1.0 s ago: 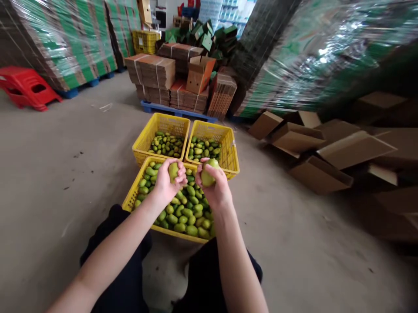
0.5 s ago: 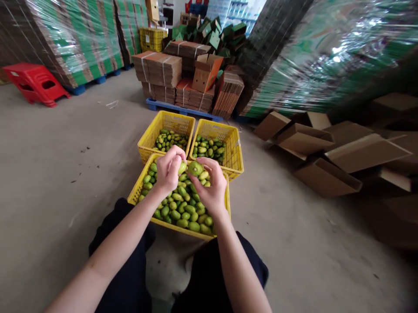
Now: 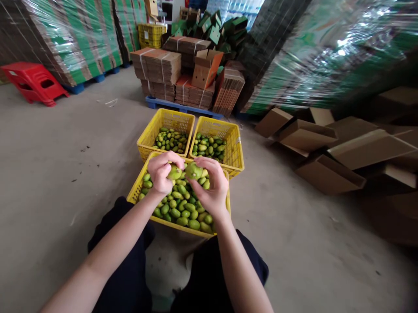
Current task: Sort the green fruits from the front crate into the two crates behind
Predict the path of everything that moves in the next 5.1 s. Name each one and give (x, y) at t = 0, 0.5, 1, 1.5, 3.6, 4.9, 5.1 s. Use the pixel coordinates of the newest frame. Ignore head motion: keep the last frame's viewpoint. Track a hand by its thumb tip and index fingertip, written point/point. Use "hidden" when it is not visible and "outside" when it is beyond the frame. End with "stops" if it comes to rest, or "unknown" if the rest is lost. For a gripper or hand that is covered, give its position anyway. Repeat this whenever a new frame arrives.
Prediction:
small yellow-green fruit: (174, 173) (175, 163) (177, 165) (180, 162) (188, 155) (185, 157) (184, 159)
large yellow-green fruit: (193, 171) (200, 169) (212, 170) (203, 169) (206, 157) (204, 165) (204, 167)
left hand: (169, 162)/(181, 169) (171, 157)/(175, 155) (175, 158)/(177, 156) (179, 152)/(185, 155) (186, 144)/(190, 156) (180, 152)/(189, 150) (181, 151)/(190, 152)
right hand: (189, 177)/(195, 167) (203, 157)/(199, 164) (214, 160)/(210, 165) (206, 159)/(202, 162) (208, 145)/(206, 148) (209, 153)/(204, 156) (208, 152)/(202, 158)

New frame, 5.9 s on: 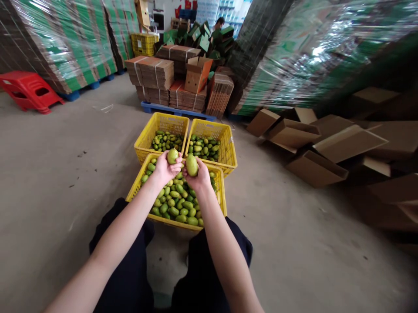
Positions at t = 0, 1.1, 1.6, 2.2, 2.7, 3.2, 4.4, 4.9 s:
small yellow-green fruit: (172, 156) (167, 132) hidden hidden hidden hidden hidden hidden
large yellow-green fruit: (191, 165) (214, 182) (187, 234) hidden hidden hidden hidden hidden
dark green fruit: hidden hidden hidden hidden hidden hidden (169, 176) (193, 165)
left hand: (175, 152)/(178, 153) (150, 149)/(150, 157) (154, 205)/(154, 205) (155, 204)/(153, 202) (155, 201)/(155, 204) (156, 201)/(156, 205) (169, 171)/(169, 177) (186, 165)/(195, 162)
right hand: (192, 156)/(189, 159) (211, 172)/(210, 173) (182, 222)/(180, 225) (203, 177)/(204, 180) (162, 181)/(169, 178) (192, 176)/(200, 181) (185, 188)/(192, 188) (212, 177)/(213, 175)

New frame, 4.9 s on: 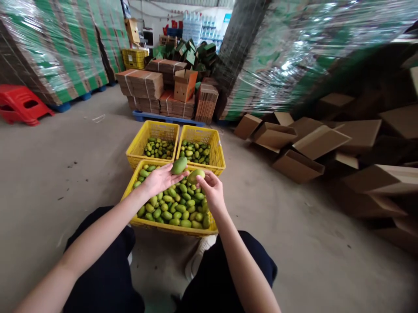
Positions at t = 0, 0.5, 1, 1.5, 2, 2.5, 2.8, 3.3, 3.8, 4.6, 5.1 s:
dark green fruit: (180, 165) (174, 159) (172, 154) (175, 163) (173, 164) (172, 158) (175, 160) (176, 163) (189, 170) (199, 162) (191, 168)
light green fruit: (196, 176) (191, 170) (188, 161) (188, 165) (186, 166) (186, 163) (187, 161) (185, 164) (179, 171) (175, 159) (172, 162)
left hand: (173, 166)/(182, 163) (171, 155)/(180, 162) (177, 161)/(171, 151) (178, 170)/(175, 158) (172, 157)/(175, 163) (176, 166)/(174, 150) (178, 168)/(177, 152) (179, 164)/(178, 156) (180, 173)/(176, 166) (179, 167)/(176, 154) (175, 165)/(178, 156)
right hand: (196, 174)/(198, 173) (196, 165)/(189, 167) (185, 167)/(194, 162) (186, 170)/(190, 159) (185, 163)/(187, 162) (180, 168)/(187, 157) (183, 167)/(187, 153) (182, 165)/(183, 157) (190, 160)/(184, 165) (192, 162)/(196, 158) (193, 158)/(189, 164)

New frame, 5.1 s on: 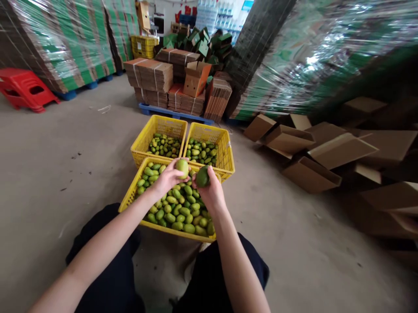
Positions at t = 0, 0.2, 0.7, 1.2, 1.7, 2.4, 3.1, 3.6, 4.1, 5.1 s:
dark green fruit: (202, 177) (204, 178) (193, 173) (193, 176) (197, 175) (194, 169) (191, 170) (208, 197) (201, 218) (205, 168)
light green fruit: (182, 168) (174, 170) (174, 166) (169, 165) (175, 163) (180, 164) (178, 165) (175, 211) hidden hidden
left hand: (186, 172)/(189, 161) (178, 158)/(179, 166) (172, 153)/(178, 155) (169, 154)/(175, 157) (172, 154)/(176, 150) (175, 155)/(183, 148) (173, 156)/(181, 150) (176, 206)/(179, 204) (158, 161)/(161, 176) (152, 215)/(151, 213)
right hand: (207, 165)/(201, 172) (210, 164)/(202, 174) (199, 155)/(189, 165) (192, 163)/(192, 168) (202, 163)/(197, 163) (209, 162)/(196, 153) (203, 164)/(197, 155) (212, 190)/(210, 185) (197, 208)/(197, 207) (206, 168)/(201, 171)

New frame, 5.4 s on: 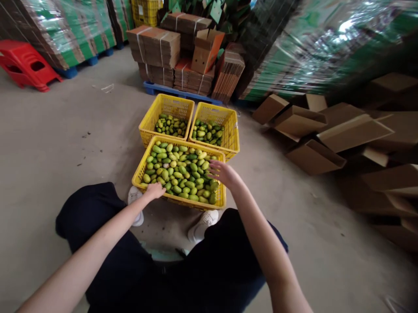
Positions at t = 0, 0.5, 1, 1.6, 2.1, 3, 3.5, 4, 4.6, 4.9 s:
moldy whitish fruit: hidden (168, 166) (168, 166) (168, 166) (168, 166) (168, 166) (168, 166) (168, 166) (201, 155) (260, 165)
left hand: (164, 189)/(160, 189) (163, 170)/(161, 168) (168, 166)/(166, 160) (168, 162)/(166, 163) (164, 169)/(160, 170) (173, 186)/(176, 182) (162, 169)/(161, 166) (158, 166)/(159, 162) stops
right hand: (214, 162)/(213, 160) (199, 174)/(198, 172) (200, 172)/(199, 171) (197, 172)/(195, 174) (197, 172)/(195, 174) (189, 177)/(186, 177) (173, 169)/(173, 168) (171, 170)/(173, 168) (207, 160)/(204, 156) (261, 177)/(263, 174)

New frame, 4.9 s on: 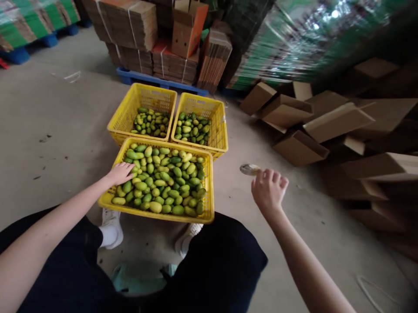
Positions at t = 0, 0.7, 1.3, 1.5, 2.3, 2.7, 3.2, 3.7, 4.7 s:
moldy whitish fruit: (250, 170) (267, 241) stops
green oval fruit: hidden hidden hidden hidden hidden (159, 166) (156, 160) (149, 144) (156, 151)
olive-green fruit: hidden hidden hidden hidden (190, 183) (183, 183) (176, 170) (169, 160) (179, 155)
left hand: (134, 174)/(135, 167) (137, 179)/(137, 174) (137, 192)/(142, 181) (142, 191)/(142, 182) (153, 187)/(151, 178) (154, 162)/(161, 173) (155, 171)/(156, 155) (154, 146)/(152, 141) (165, 163)/(159, 143)
right hand: (251, 182)/(252, 178) (147, 207)/(148, 199) (178, 191)/(177, 188) (174, 194)/(173, 190) (184, 185)/(188, 181) (173, 186)/(180, 184) (177, 170)/(172, 166) (158, 167)/(168, 154) (174, 164)/(188, 146)

